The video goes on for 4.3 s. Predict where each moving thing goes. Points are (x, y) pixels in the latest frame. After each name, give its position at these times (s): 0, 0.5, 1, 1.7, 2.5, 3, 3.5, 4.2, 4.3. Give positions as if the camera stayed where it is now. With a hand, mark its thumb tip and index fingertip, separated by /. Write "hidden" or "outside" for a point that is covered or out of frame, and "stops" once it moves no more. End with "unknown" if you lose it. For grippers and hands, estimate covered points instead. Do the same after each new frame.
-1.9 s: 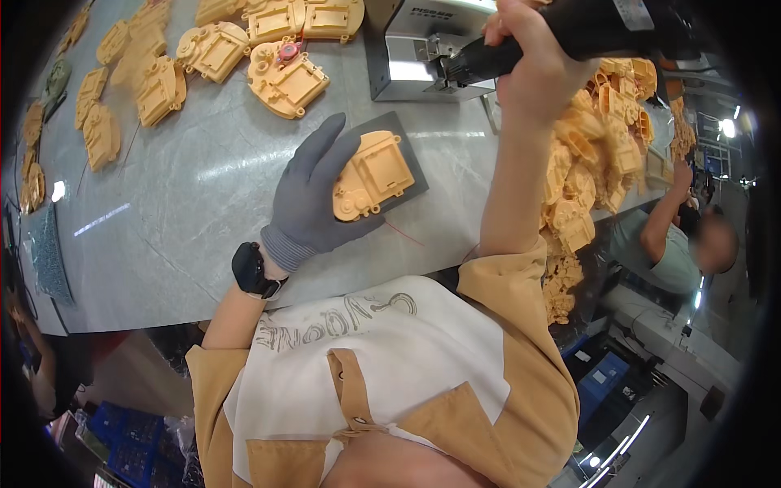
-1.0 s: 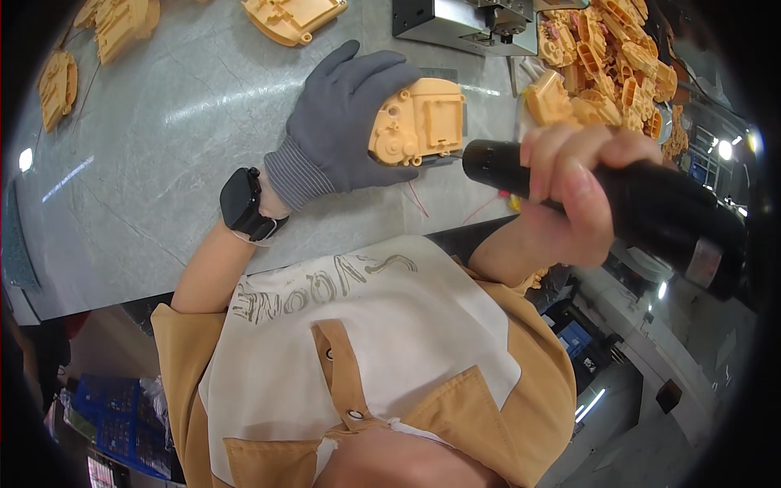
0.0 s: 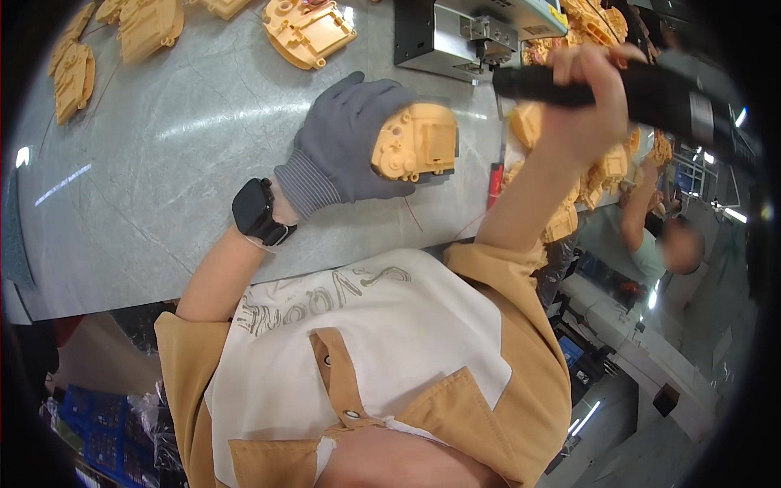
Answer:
black electric screwdriver: (610, 93) (573, 133) (542, 112) (635, 110) (561, 233) (544, 216) (504, 226) (491, 223) (490, 222)
left hand: (399, 181)/(412, 99) (401, 174)/(413, 93) (402, 174)/(416, 93) (400, 172)/(413, 95) (400, 171)/(412, 95) (397, 170)/(412, 95) (406, 177)/(418, 101) (409, 169)/(416, 101) (408, 168)/(415, 100)
right hand: (599, 58)/(609, 38) (553, 114)/(591, 76) (524, 93)/(545, 48) (632, 74)/(657, 65) (536, 222)/(592, 186) (514, 209)/(570, 170) (471, 229)/(516, 196) (482, 231)/(514, 181) (479, 231)/(512, 180)

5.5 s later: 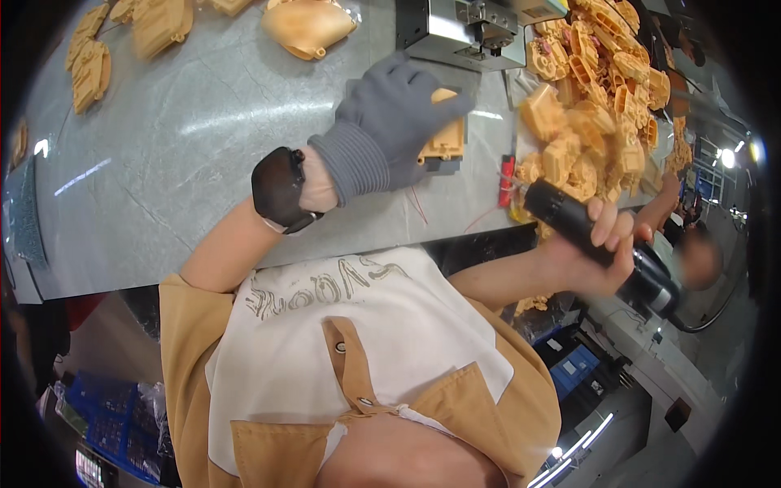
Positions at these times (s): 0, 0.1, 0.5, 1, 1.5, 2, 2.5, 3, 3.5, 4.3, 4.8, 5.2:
black electric screwdriver: (604, 244) (602, 248) (583, 199) (575, 201) (568, 254) (560, 248) (564, 256) (570, 246) (639, 98) (590, 153) (527, 49) (493, 38)
orange plastic housing: (439, 127) (446, 108) (279, 116) hidden hidden hidden hidden hidden hidden hidden hidden hidden
orange plastic housing: (90, 76) (90, 76) (90, 76) (90, 76) (135, 105) (243, 112) (435, 138) (453, 131) (399, 128) stops
left hand: (435, 158)/(476, 90) (441, 154)/(461, 49) (309, 179)/(240, 60) (120, 309)/(112, 317) (143, 136)/(132, 75) (237, 139)/(225, 75) (407, 176)/(407, 94) (450, 165)/(471, 112) (387, 165)/(395, 79) (388, 167)/(385, 60) (394, 168)/(391, 61) (394, 165)/(389, 61)
right hand: (627, 251)/(648, 235) (627, 257)/(650, 237) (607, 201)/(627, 174) (573, 207)/(606, 169) (557, 259)/(596, 228) (546, 253)/(577, 219) (553, 259)/(579, 226) (564, 246)/(591, 211) (634, 70)/(649, 58) (591, 162)/(654, 88) (479, 38)/outside (441, 26)/outside

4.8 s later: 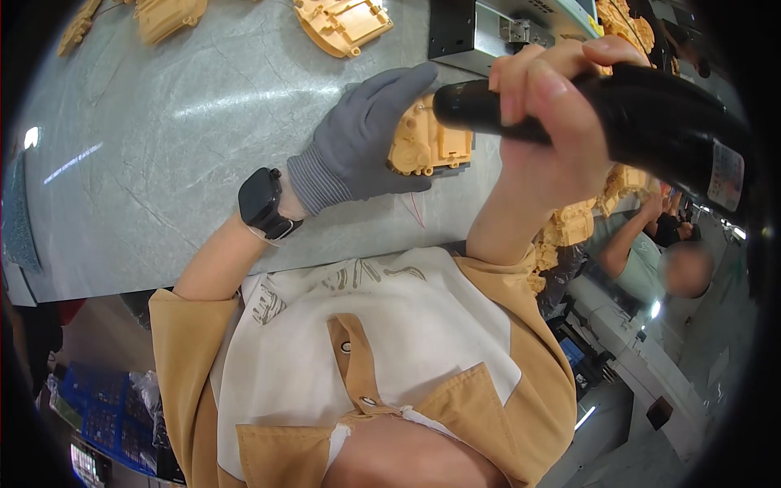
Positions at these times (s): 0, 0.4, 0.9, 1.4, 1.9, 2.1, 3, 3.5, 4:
black electric screwdriver: (598, 116) (573, 101) (669, 139) (618, 214) (601, 207) (597, 209) (653, 88) (589, 245) (566, 216)
left hand: (418, 176)/(433, 72) (419, 174)/(432, 72) (411, 171)/(425, 76) (410, 166)/(432, 76) (415, 166)/(438, 79) stops
right hand: (557, 92)/(597, 34) (526, 73)/(570, 25) (663, 116)/(693, 105) (616, 206)/(673, 162) (577, 190)/(633, 150) (569, 203)/(617, 158) (636, 54)/(663, 52) (559, 247)/(643, 206) (527, 222)/(595, 159)

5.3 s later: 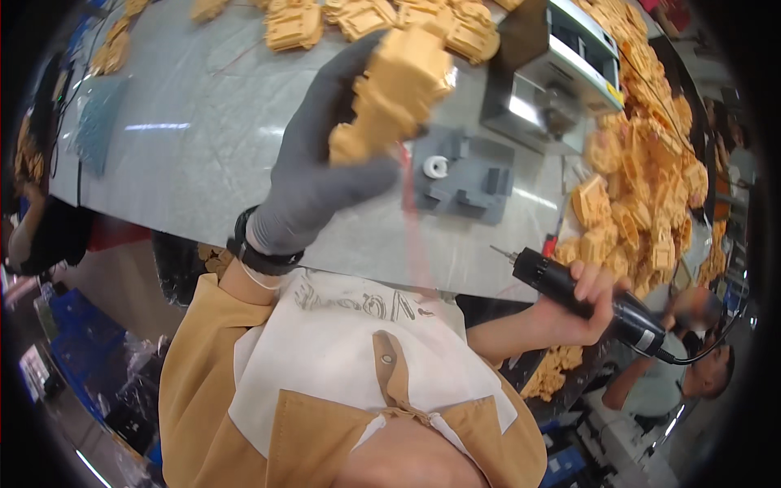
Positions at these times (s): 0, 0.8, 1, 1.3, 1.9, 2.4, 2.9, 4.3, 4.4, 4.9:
black electric screwdriver: (589, 301) (565, 216) (566, 226) (570, 276) (582, 283) (635, 278) (658, 138) (675, 207) (675, 209) (658, 149)
orange plastic housing: (390, 95) (183, 284) hidden hidden hidden hidden hidden hidden hidden hidden
orange plastic housing: (293, 24) (293, 24) (293, 24) (310, 34) (486, 176) (494, 177) (466, 167) stops
left hand: (402, 160)/(404, 64) (199, 276)/(176, 277) (136, 213)/(112, 209) (291, 36)/outside (458, 207)/(483, 125) (480, 203)/(515, 156) (452, 200)/(472, 129) stops
right hand: (607, 298)/(628, 275) (561, 205)/(576, 178) (555, 214)/(573, 186) (551, 265)/(583, 236) (567, 277)/(592, 251) (646, 274)/(678, 250) (650, 95)/(675, 93) (670, 171)/(691, 166) (664, 171)/(686, 166) (622, 106)/(652, 108)

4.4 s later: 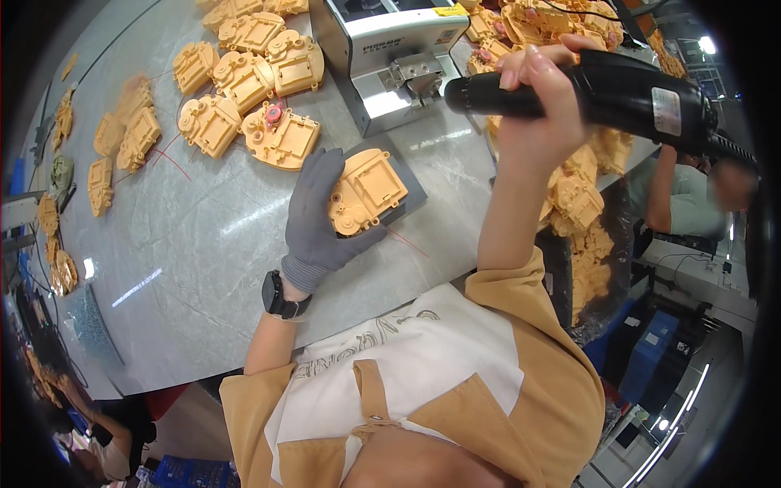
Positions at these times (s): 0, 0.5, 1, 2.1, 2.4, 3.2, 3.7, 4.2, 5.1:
black electric screwdriver: (583, 93) (525, 41) (533, 48) (503, 49) (498, 49) (534, 97) (552, 129) (503, 206) (473, 207)
right hand: (542, 62)/(569, 34) (453, 30)/(487, 3) (457, 31)/(491, 7) (451, 37)/(473, 18) (438, 33)/(466, 1) (467, 85)/(492, 63) (500, 98)/(531, 72) (470, 195)/(495, 157) (447, 196)/(493, 164)

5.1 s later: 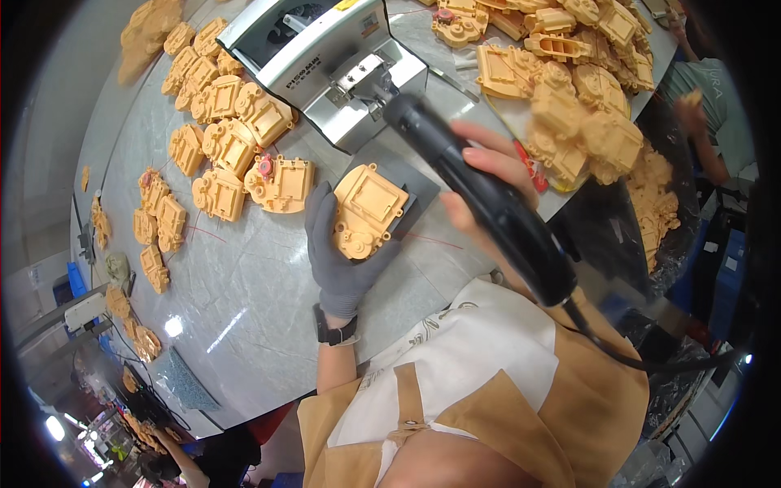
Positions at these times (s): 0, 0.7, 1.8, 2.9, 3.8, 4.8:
black electric screwdriver: (482, 193) (542, 183) (529, 256) stops
metal screw feeder machine: (323, 67) (323, 67) (328, 60) (321, 68) (310, 35) (298, 48)
metal tweezers: (454, 85) (454, 85) (433, 82) (514, 62) (415, 52) outside
left hand: (390, 241)/(333, 197) (325, 244)/(223, 189) (303, 73)/(281, 51) (268, 37)/(254, 28) (253, 9)/(247, 12) outside/(243, 2)
right hand: (439, 197)/(471, 148) (507, 172)/(515, 137) (417, 100)/(421, 79) (458, 46)/(433, 8) (369, 68)/(373, 39) outside

